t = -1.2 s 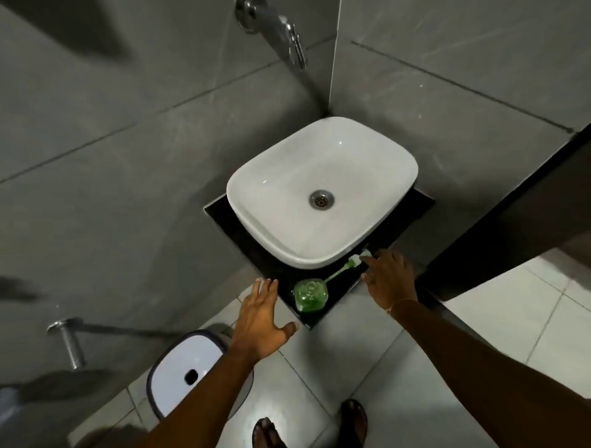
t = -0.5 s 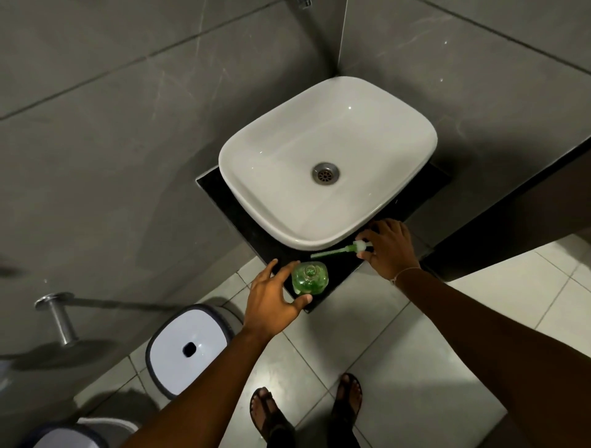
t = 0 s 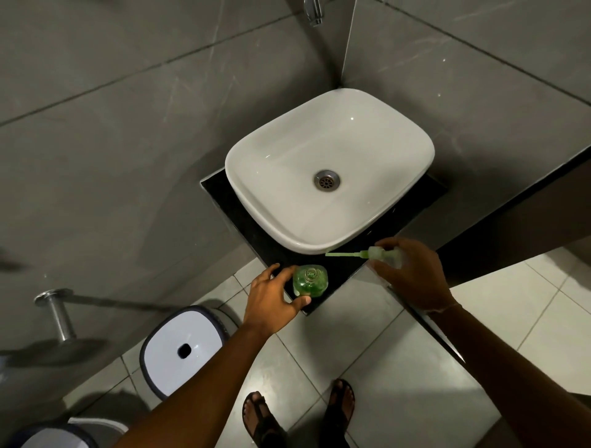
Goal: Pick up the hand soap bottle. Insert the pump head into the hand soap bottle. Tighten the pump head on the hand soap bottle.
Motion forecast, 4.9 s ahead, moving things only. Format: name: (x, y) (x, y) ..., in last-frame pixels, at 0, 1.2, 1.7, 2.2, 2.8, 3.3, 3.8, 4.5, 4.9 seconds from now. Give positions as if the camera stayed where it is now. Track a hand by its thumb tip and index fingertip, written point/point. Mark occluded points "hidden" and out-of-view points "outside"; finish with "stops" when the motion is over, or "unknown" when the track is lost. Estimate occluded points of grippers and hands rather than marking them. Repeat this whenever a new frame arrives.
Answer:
white pump head with green tube: (374, 254) (313, 277) (311, 271) (315, 272) (309, 274) (309, 269) (310, 270) stops
right hand: (370, 262)/(375, 247) (310, 281)/(313, 273) (289, 288)/(311, 268) (306, 285)/(306, 263) (307, 281)/(308, 271) (304, 280)/(311, 260) (307, 281)/(313, 267) (299, 284)/(317, 270) (299, 286)/(313, 258)

